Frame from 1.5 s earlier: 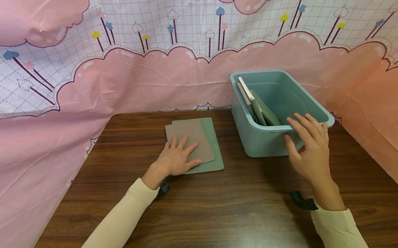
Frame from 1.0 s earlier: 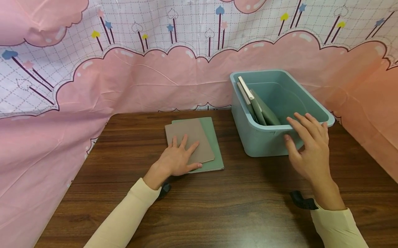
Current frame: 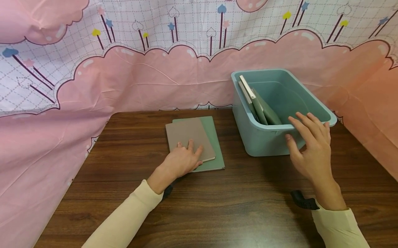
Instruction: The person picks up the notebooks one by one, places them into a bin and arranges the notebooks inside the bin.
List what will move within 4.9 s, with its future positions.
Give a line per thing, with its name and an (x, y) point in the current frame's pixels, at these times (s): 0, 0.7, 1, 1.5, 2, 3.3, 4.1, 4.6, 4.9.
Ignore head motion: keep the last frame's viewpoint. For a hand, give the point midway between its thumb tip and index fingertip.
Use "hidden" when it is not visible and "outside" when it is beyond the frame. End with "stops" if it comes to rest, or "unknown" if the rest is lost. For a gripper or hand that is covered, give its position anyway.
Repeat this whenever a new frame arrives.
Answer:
small taupe notebook: (190, 138) (189, 137) (189, 136) (189, 136) (188, 134) (193, 117) (199, 104) (202, 99) (204, 92)
left hand: (205, 153) (209, 151) (210, 152) (210, 155) (206, 153) (192, 120) (192, 107) (194, 100) (195, 92)

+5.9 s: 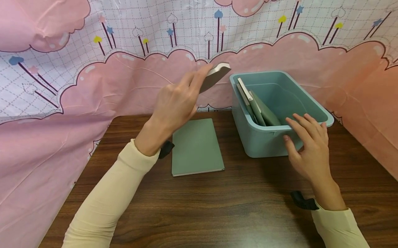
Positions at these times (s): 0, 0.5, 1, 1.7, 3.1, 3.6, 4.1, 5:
small taupe notebook: (211, 79) (218, 74) (240, 70) (247, 80) (260, 85) (254, 84) (254, 89) (265, 111)
left hand: (201, 79) (210, 74) (231, 74) (252, 79) (256, 87) (253, 96) (253, 99) (264, 95)

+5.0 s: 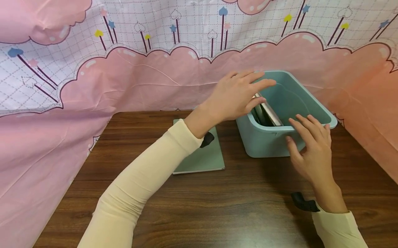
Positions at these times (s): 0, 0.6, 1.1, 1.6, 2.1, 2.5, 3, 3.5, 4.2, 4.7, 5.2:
left hand: (270, 94) (268, 99) (258, 98) (238, 97) (219, 109) (209, 115) (195, 124) (192, 138) (192, 149) (197, 153) (211, 158)

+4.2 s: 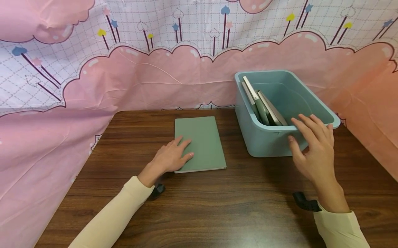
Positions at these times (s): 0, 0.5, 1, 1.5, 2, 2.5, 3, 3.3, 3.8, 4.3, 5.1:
large green notebook: (199, 143) (199, 143) (199, 143) (199, 143) (203, 145) (202, 145) (201, 145) (199, 145) (197, 140) (195, 138) (188, 123)
left hand: (195, 146) (200, 151) (213, 155) (227, 159) (230, 162) (230, 164) (228, 160) (225, 153) (218, 143) (211, 148) (192, 124)

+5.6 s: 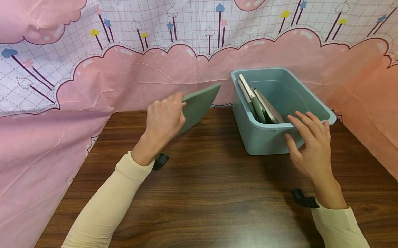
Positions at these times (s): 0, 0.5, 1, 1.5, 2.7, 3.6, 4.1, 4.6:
large green notebook: (188, 112) (192, 103) (198, 91) (200, 81) (210, 63) (255, 60) (264, 74) (257, 82)
left hand: (185, 104) (186, 90) (188, 81) (190, 71) (197, 54) (242, 54) (251, 71) (254, 81)

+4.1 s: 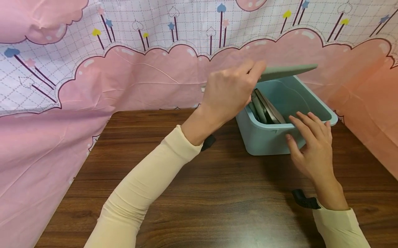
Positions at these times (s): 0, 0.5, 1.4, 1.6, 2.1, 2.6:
large green notebook: (266, 74) (258, 82) (270, 102) stops
left hand: (252, 71) (255, 81) (268, 106) (268, 108) (271, 103) unknown

